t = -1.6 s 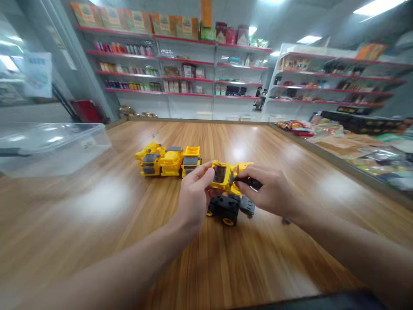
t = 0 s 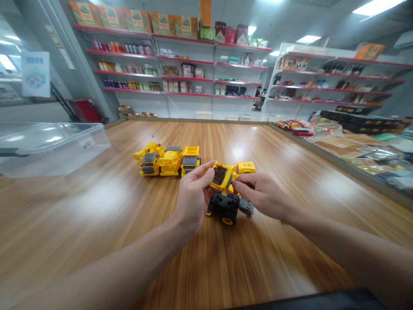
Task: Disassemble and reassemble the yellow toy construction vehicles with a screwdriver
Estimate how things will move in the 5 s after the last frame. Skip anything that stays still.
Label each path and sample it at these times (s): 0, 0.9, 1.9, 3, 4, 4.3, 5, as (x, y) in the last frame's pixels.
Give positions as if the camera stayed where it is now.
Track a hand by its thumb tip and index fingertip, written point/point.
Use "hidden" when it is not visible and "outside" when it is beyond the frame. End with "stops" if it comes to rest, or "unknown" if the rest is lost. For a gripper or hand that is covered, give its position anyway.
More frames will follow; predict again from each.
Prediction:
small black screwdriver: (247, 184) (246, 185) (261, 170) (266, 180) (250, 168) stops
gray toy cab roof plate: (246, 207) (246, 207) (246, 207) (251, 181) (238, 173) (237, 174) (237, 176)
left hand: (218, 169)/(220, 162) (218, 168)/(222, 162) (214, 167)/(215, 163) (213, 170)/(216, 163) (228, 172)/(226, 162) (230, 174)/(228, 163) (233, 176)/(230, 163)
right hand: (235, 184)/(245, 199) (233, 183)/(240, 195) (252, 174)/(258, 178) (257, 189)/(241, 174) (240, 170)/(239, 180) (238, 171)/(239, 183) (237, 172)/(239, 185)

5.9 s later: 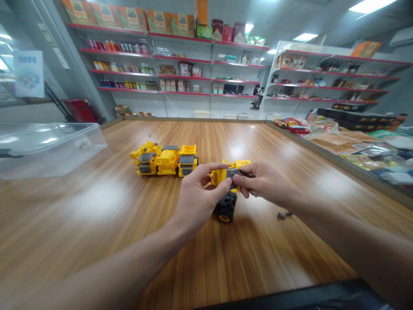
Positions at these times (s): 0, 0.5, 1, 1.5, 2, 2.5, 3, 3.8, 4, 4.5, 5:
small black screwdriver: (247, 174) (254, 165) (256, 183) (255, 172) (255, 174) (252, 175) (251, 177) (251, 178) stops
gray toy cab roof plate: (232, 177) (227, 175) (227, 181) (225, 186) (223, 184) (221, 183) (222, 185) (223, 187) stops
small gray toy screw: (257, 194) (257, 194) (247, 187) (235, 178) (236, 174) (232, 175) (234, 176) (233, 179) stops
left hand: (232, 179)/(229, 167) (230, 179)/(222, 160) (233, 185)/(222, 168) (235, 188)/(227, 158) (238, 184)/(236, 175) (233, 182)/(232, 177) (232, 180)/(234, 178) (233, 186)/(234, 182) stops
right hand: (231, 178)/(242, 193) (238, 169)/(253, 180) (252, 192)/(258, 193) (237, 182)/(235, 179) (237, 177)/(238, 166) (241, 180)/(236, 177) (241, 181)/(237, 179) (241, 182)/(237, 180) (241, 181)/(238, 180) (241, 182)/(238, 182) (243, 185)/(239, 184)

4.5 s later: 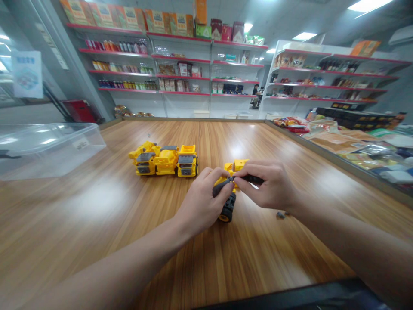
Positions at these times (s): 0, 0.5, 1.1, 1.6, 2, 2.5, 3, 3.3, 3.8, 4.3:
left hand: (232, 184)/(232, 179) (232, 187)/(233, 182) (233, 187)/(235, 183) (234, 188)/(237, 183) (234, 190)/(238, 186) (234, 190)/(236, 186) (232, 191)/(231, 175) (229, 192)/(228, 172) (224, 188)/(231, 171) (230, 188)/(232, 183)
right hand: (239, 181)/(237, 182) (241, 185)/(237, 183) (243, 185)/(238, 183) (241, 187)/(238, 185) (241, 188)/(241, 189) (241, 187)/(243, 191) (239, 189)/(240, 191) (237, 189)/(239, 193) (233, 189)/(246, 203) (237, 184)/(239, 190)

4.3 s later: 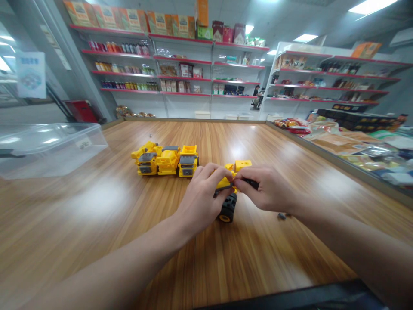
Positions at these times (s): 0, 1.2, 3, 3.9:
yellow toy truck cab: (224, 183) (226, 185) (240, 175) (242, 171)
small black screwdriver: (249, 182) (251, 185) (259, 182) hidden
black wheeled toy chassis: (227, 209) (227, 209) (226, 208) (231, 187)
gray toy cab roof plate: (223, 189) (226, 191) (243, 164) (245, 160)
left hand: (231, 189)/(233, 184) (233, 191)/(235, 186) (217, 216)/(228, 202) (237, 199)/(232, 178)
right hand: (239, 185)/(240, 191) (242, 188)/(243, 193) (244, 169)/(238, 167) (248, 169)/(242, 159)

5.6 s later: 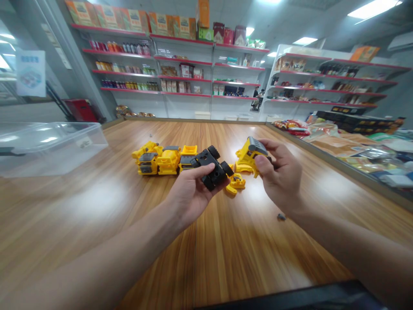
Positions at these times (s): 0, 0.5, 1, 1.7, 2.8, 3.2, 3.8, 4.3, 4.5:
yellow toy truck cab: (252, 155) (235, 165) (235, 165) (236, 163) (235, 164) (242, 162) (253, 151) (251, 161) (250, 160)
small black screwdriver: (269, 159) (256, 175) (256, 173) (259, 174) (259, 176) (254, 180) (265, 167) (257, 166) (256, 164)
black wheeled toy chassis: (212, 168) (216, 167) (217, 167) (217, 168) (216, 164) (222, 164) (237, 157) (231, 174) (230, 171)
gray toy cab roof plate: (257, 146) (240, 157) (240, 157) (243, 155) (242, 158) (247, 152) hidden hidden hidden
left hand: (215, 167)/(216, 160) (217, 163)/(219, 160) (212, 160)/(218, 159) (211, 158)/(216, 157) (213, 158)/(215, 154) (213, 163)/(220, 157) (221, 163)/(225, 167) (230, 172)/(232, 166) (224, 167)/(231, 163)
right hand: (255, 157)/(257, 144) (235, 174)/(244, 155) (238, 173)/(237, 149) (240, 172)/(240, 147) (240, 178)/(242, 150) (236, 182)/(244, 144) (243, 167)/(248, 151) (239, 172)/(236, 176) (239, 169)/(237, 174)

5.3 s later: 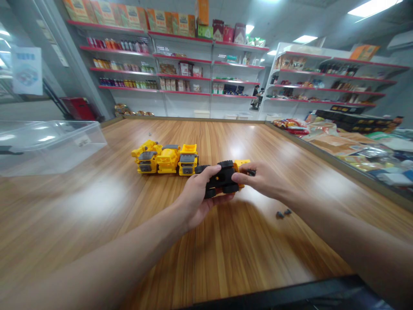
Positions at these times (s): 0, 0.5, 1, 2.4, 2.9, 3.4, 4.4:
small black screwdriver: (250, 173) (257, 165) (266, 199) (243, 171) (242, 182) (265, 181) hidden
black wheeled toy chassis: (219, 179) (214, 177) (214, 178) (221, 188) (220, 190) (231, 195) (224, 194)
small gray toy screw: (288, 212) (288, 212) hidden (238, 169) hidden hidden hidden
left hand: (221, 167)/(228, 168) (214, 163)/(218, 165) (212, 163)/(218, 165) (223, 175)/(230, 174) (223, 176)/(227, 177) (230, 182)/(234, 183) (230, 180)/(237, 177)
right hand: (233, 175)/(241, 185) (251, 171)/(257, 176) (280, 222)/(285, 217) (246, 167)/(239, 170) (235, 187)/(229, 187) (251, 178)/(240, 176) (240, 195)/(230, 198)

